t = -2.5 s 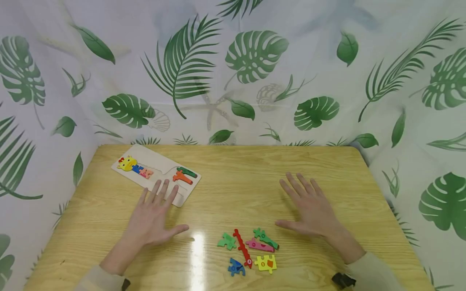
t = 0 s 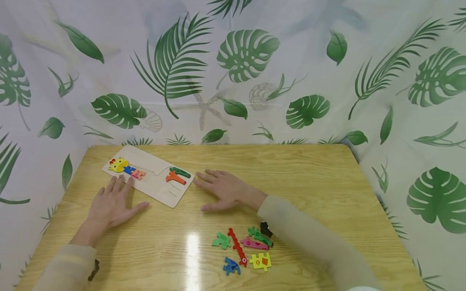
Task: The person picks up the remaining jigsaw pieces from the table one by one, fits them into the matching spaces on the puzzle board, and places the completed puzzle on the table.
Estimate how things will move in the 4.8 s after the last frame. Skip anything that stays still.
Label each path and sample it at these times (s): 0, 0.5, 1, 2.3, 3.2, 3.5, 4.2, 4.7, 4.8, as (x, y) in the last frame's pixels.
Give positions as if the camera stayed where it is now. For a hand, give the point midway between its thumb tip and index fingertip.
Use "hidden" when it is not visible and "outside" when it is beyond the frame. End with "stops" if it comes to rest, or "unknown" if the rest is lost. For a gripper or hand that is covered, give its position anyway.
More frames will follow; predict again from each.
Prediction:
wooden giraffe puzzle board: (148, 174) (148, 174) (148, 174) hidden (167, 176) (171, 177) (179, 179) (186, 180) (187, 180)

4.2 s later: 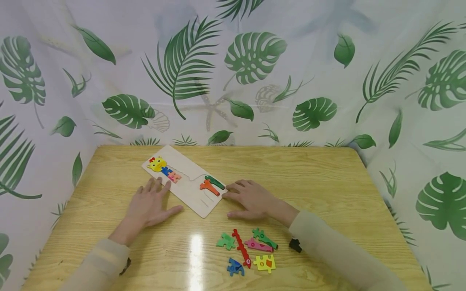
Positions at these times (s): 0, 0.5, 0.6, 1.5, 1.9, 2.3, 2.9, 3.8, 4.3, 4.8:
wooden giraffe puzzle board: (185, 179) (192, 180) (193, 180) (203, 181) (207, 182) (210, 182) (215, 183) (219, 183) (222, 183) (227, 182)
left hand: (188, 189) (194, 189) (195, 189) (204, 188) (207, 188) (210, 188) (213, 187) (215, 187) unknown
right hand: (232, 200) (238, 202) (239, 203) (246, 208) (248, 210) (249, 211) (250, 214) (253, 204) (249, 196) (247, 194)

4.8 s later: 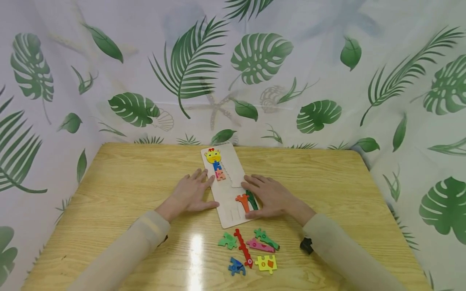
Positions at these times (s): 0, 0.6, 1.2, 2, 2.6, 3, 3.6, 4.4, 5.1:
wooden giraffe puzzle board: (229, 182) (231, 182) (232, 182) (236, 184) (239, 184) stops
left hand: (225, 185) (227, 185) (229, 185) (233, 194) stops
right hand: (249, 194) (251, 195) (253, 196) (255, 198) (256, 199) (255, 199) (255, 198) (252, 202) (244, 219)

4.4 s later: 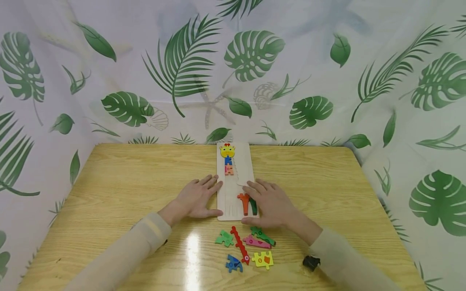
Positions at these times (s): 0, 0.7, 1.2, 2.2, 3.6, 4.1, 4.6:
right hand: (249, 198) (241, 216) (236, 225) (232, 232) (227, 230) (225, 234) (223, 235)

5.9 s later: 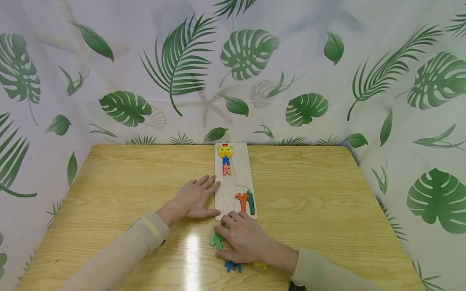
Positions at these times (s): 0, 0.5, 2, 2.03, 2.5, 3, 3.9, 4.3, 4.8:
light green square jigsaw piece: (217, 241) (217, 239) (224, 237) (224, 236) (230, 224) (235, 211) (234, 194) (235, 190) (233, 184)
right hand: (224, 234) (227, 234) (233, 229) (233, 228) (239, 217) (242, 205) (241, 190) (242, 186) (240, 181)

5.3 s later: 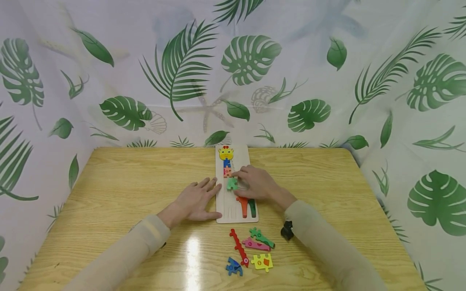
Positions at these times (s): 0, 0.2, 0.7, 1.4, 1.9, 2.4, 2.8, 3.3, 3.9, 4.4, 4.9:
right hand: (240, 181) (239, 180) (238, 179) (237, 179) (237, 178) (236, 178) (236, 178) (237, 179) (237, 180) (237, 184) (237, 193)

